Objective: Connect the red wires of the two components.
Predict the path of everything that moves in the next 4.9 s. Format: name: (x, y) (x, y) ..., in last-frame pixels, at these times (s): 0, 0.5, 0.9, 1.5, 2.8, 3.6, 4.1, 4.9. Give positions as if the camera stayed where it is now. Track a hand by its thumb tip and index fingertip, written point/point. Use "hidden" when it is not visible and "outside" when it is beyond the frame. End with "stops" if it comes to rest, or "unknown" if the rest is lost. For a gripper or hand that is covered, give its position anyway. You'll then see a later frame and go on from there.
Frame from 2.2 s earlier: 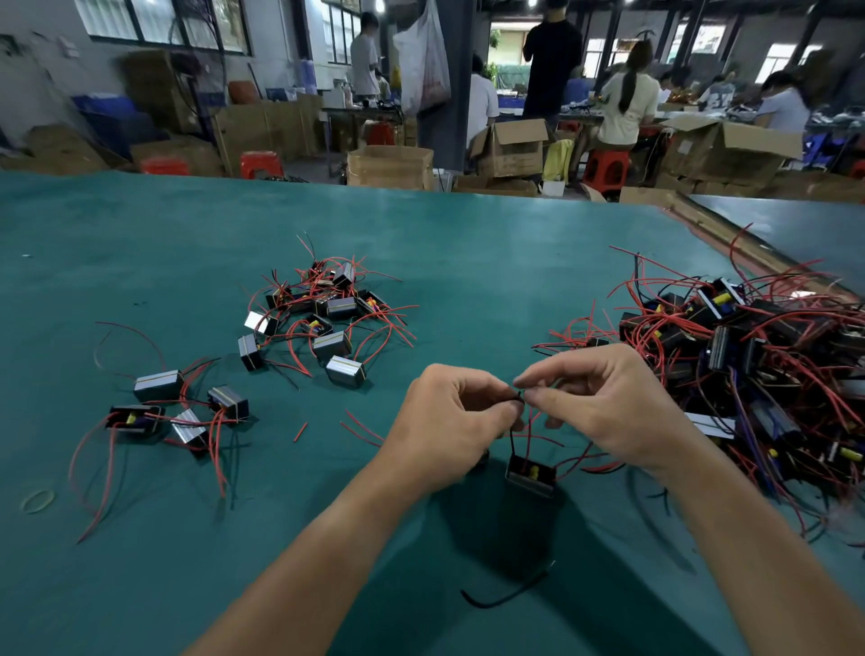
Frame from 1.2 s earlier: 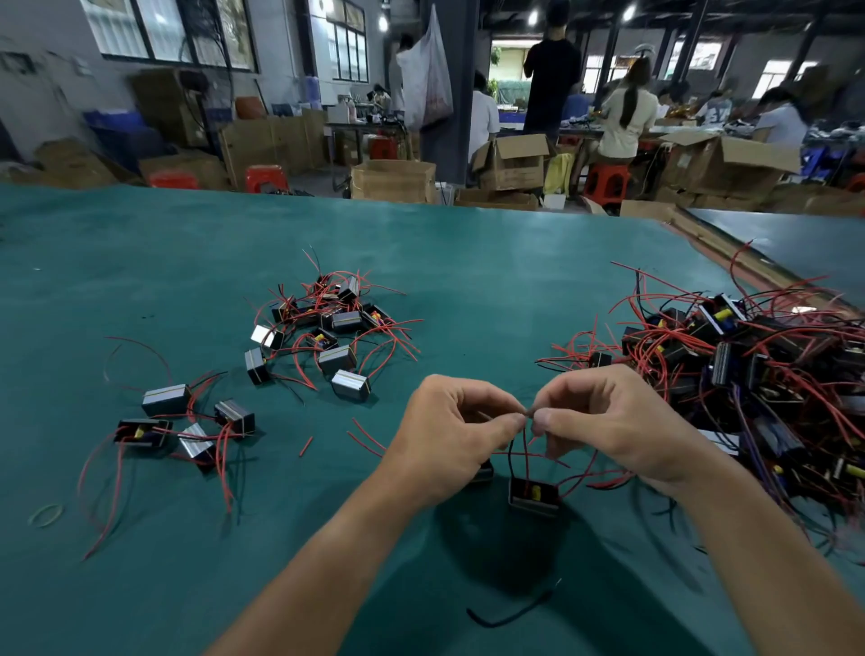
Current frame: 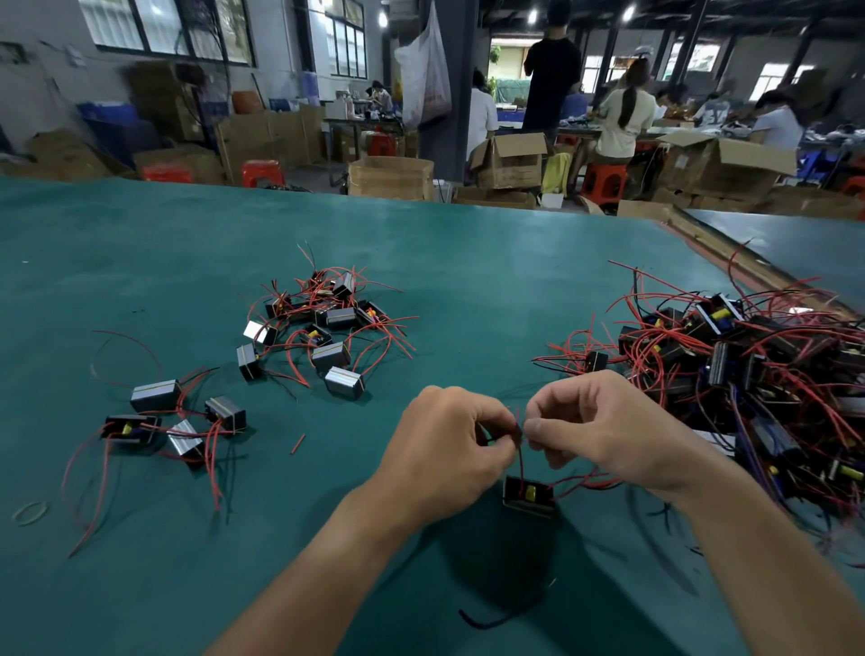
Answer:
left hand: (513, 435)/(522, 433) (512, 425)/(519, 437) (512, 429)/(517, 439) (512, 429)/(518, 438) (494, 422)/(501, 438) (509, 424)/(524, 429) (507, 419)/(513, 428) (520, 425)/(525, 432)
right hand: (519, 425)/(528, 436) (514, 445)/(531, 431) (515, 446)/(526, 445) (516, 419)/(525, 454) (510, 414)/(516, 427) (525, 448)/(525, 440) (511, 435)/(514, 423) (520, 414)/(529, 443)

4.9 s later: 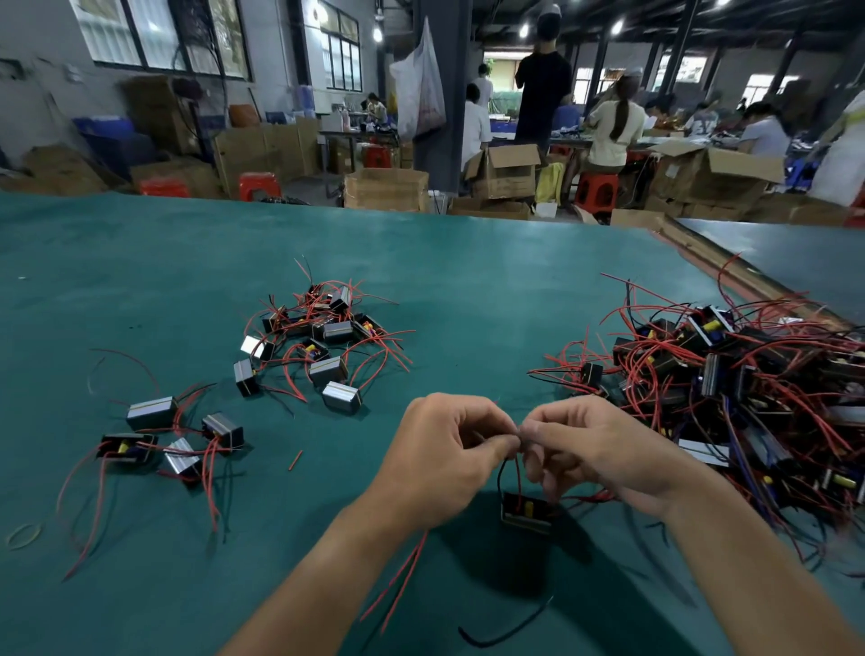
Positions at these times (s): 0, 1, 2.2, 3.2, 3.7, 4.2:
black component with red and black wires: hidden hidden hidden (443, 491) (455, 519) (452, 520)
left hand: (516, 439)/(521, 446) (518, 441)/(526, 443) (509, 435)/(512, 448) (474, 415)/(474, 422) (506, 424)/(509, 430) (509, 433)/(513, 443)
right hand: (516, 429)/(525, 458) (516, 463)/(543, 480) (512, 435)/(514, 448) (509, 432)/(520, 454) (500, 442)/(511, 465) (512, 436)/(515, 441)

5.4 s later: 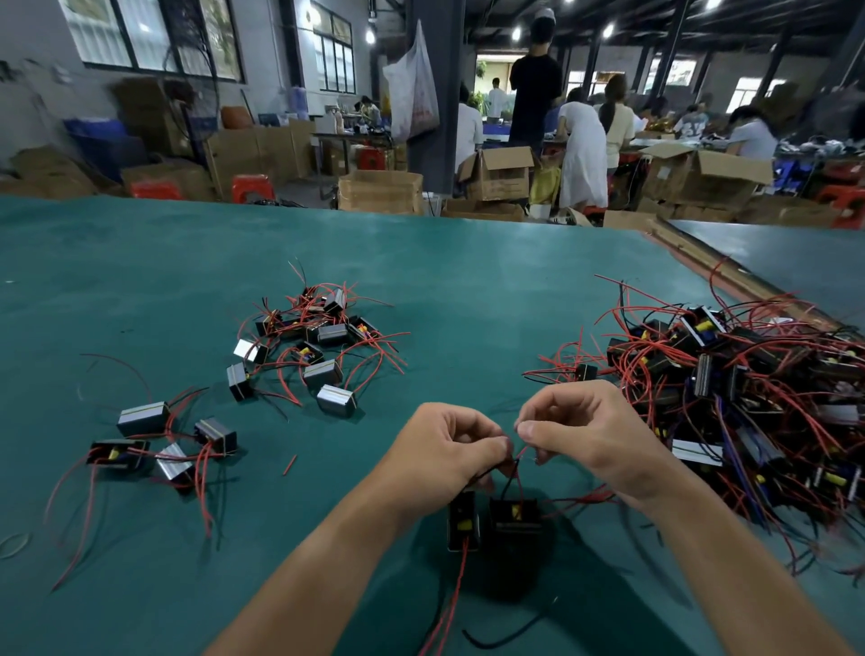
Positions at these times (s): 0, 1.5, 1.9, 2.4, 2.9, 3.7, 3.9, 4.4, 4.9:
black component with red and black wires: (515, 517) (520, 531) (517, 526) (514, 522) (515, 525) (522, 535) (516, 527) stops
left hand: (507, 446)/(511, 457) (546, 469)/(532, 487) (524, 453)/(518, 466) (519, 449)/(500, 446) (527, 444)/(503, 453) (523, 462)/(521, 469) (515, 450)/(512, 467) (519, 453)/(518, 464) (520, 447)/(510, 466)
right hand: (514, 431)/(521, 435) (522, 462)/(522, 464) (503, 431)/(518, 453) (501, 414)/(514, 437) (505, 417)/(521, 441) (520, 454)/(533, 468) (514, 446)/(514, 450) (519, 449)/(514, 447) (510, 435)/(518, 435)

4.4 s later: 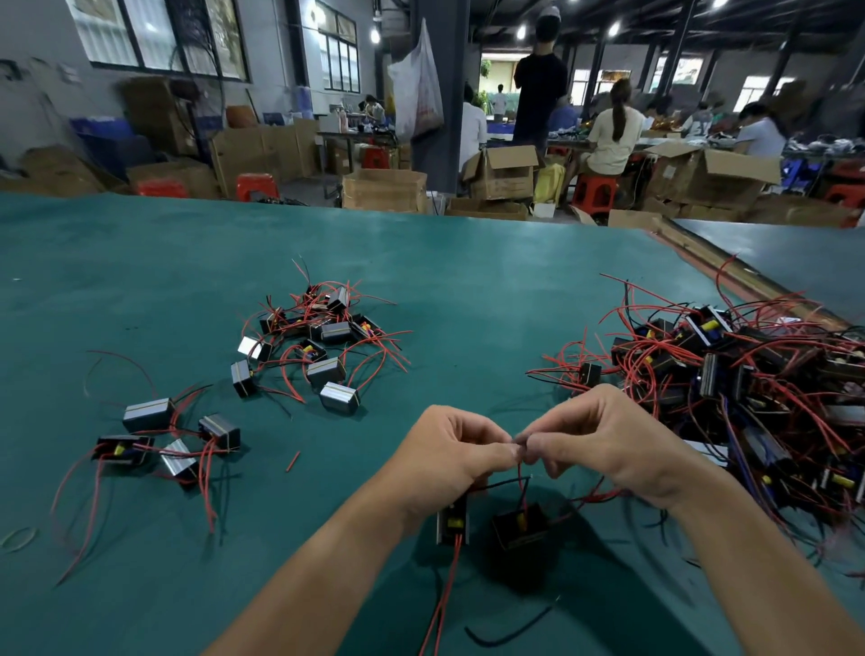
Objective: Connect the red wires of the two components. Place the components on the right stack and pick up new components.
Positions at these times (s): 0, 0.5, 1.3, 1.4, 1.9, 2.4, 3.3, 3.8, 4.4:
black component with red and black wires: (519, 527) (520, 528) (523, 529) (521, 526) (490, 496) (478, 484) hidden hidden hidden
black component with red and black wires: (453, 521) (456, 534) (463, 533) (463, 530) (439, 499) (448, 490) hidden hidden hidden
silver-sided component with red wires: (339, 398) (339, 398) (339, 398) (339, 398) (339, 398) (339, 398) (386, 408) (410, 413) (444, 438)
grey-sided component with red wires: (324, 372) (324, 372) (324, 372) (324, 372) (324, 372) (324, 372) (324, 372) (385, 400) (417, 414)
black and yellow component with red wires: (311, 352) (311, 352) (311, 352) (311, 352) (311, 352) (311, 352) (311, 352) (340, 369) (348, 374)
left hand: (522, 451)/(521, 462) (523, 445)/(513, 464) (523, 446)/(513, 458) (524, 441)/(513, 454) (466, 395)/(469, 406) (462, 380)/(460, 386) (378, 409)/(352, 387) (394, 405)/(399, 400) (413, 434)/(423, 405)
right hand: (522, 448)/(517, 445) (513, 434)/(522, 434) (515, 448)/(527, 464) (517, 440)/(528, 458) (464, 509)/(456, 443) (444, 504)/(457, 485) (638, 349)/(699, 289) (564, 399)/(560, 396) (507, 439)/(502, 412)

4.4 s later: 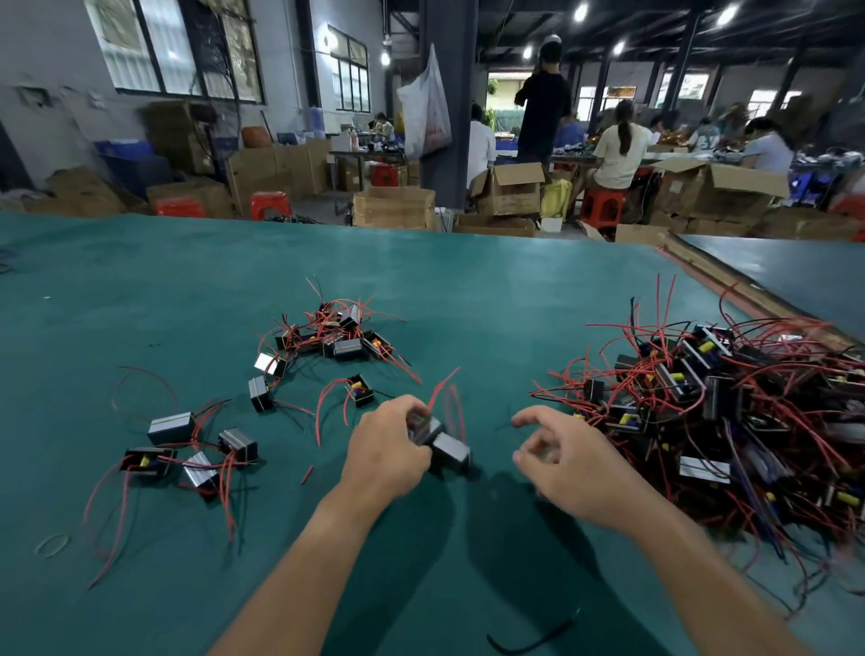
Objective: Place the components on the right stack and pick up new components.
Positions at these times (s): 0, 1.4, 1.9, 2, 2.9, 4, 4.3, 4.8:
silver-sided component with red wires: (451, 453) (507, 502) (511, 517) (511, 517) (511, 521) (546, 514) (538, 512) (538, 503)
grey-sided component with red wires: (426, 430) (458, 453) (440, 426) (438, 424) (450, 451) (460, 453) (469, 464) hidden
left hand: (422, 449)/(432, 421) (448, 435)/(451, 423) (464, 420)/(432, 421) (461, 418)/(431, 420) (471, 450)/(474, 444) (456, 422)/(458, 422) (472, 432)/(460, 433) (453, 445)/(472, 443)
right hand: (513, 454)/(508, 428) (517, 461)/(523, 473) (515, 489)/(532, 506) (515, 479)/(534, 494) (510, 494)/(536, 508) (532, 450)/(553, 466) (520, 449)/(521, 455) (522, 424)/(519, 437)

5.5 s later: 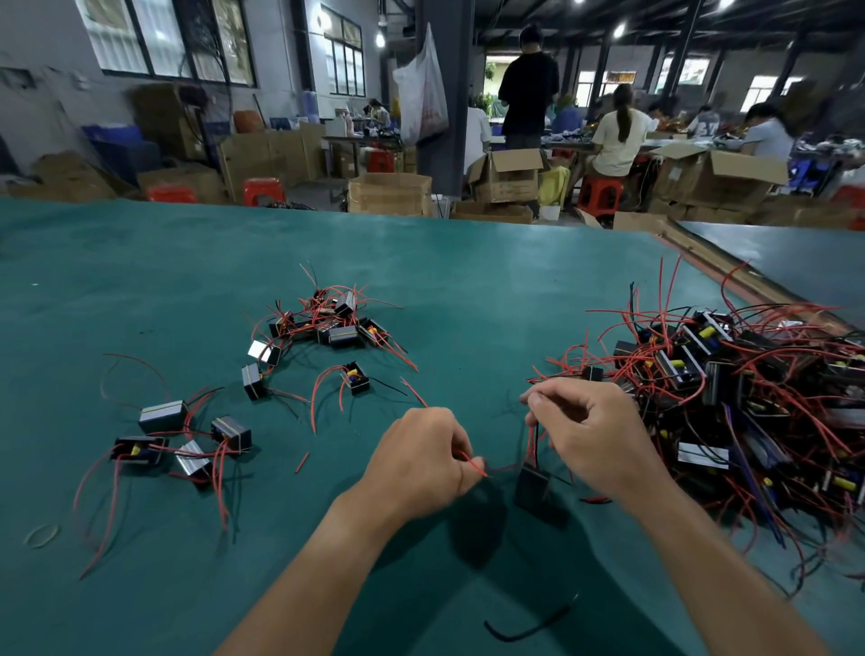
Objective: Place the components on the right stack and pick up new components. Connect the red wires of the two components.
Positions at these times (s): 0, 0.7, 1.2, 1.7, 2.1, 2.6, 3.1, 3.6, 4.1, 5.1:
silver-sided component with red wires: (531, 487) (528, 491) (526, 496) (597, 454) (615, 450) (536, 489) (550, 496) stops
grey-sided component with red wires: hidden hidden (435, 428) (441, 440) (448, 442) hidden hidden hidden hidden hidden
left hand: (483, 458)/(467, 464) (478, 441)/(466, 436) (422, 421)/(423, 424) (444, 426)/(429, 365) (445, 437)/(451, 405) (451, 437)/(464, 411) (440, 437)/(457, 436) (484, 441)/(484, 455) (480, 427)/(492, 427) (506, 436)/(523, 423)
right hand: (530, 396)/(522, 412) (524, 405)/(515, 422) (519, 407)/(507, 435) (632, 361)/(605, 384) (655, 363)/(626, 390) (494, 430)/(500, 455) (505, 447)/(506, 450) (509, 441)/(506, 437) (507, 429)/(503, 437) (504, 419)/(507, 431)

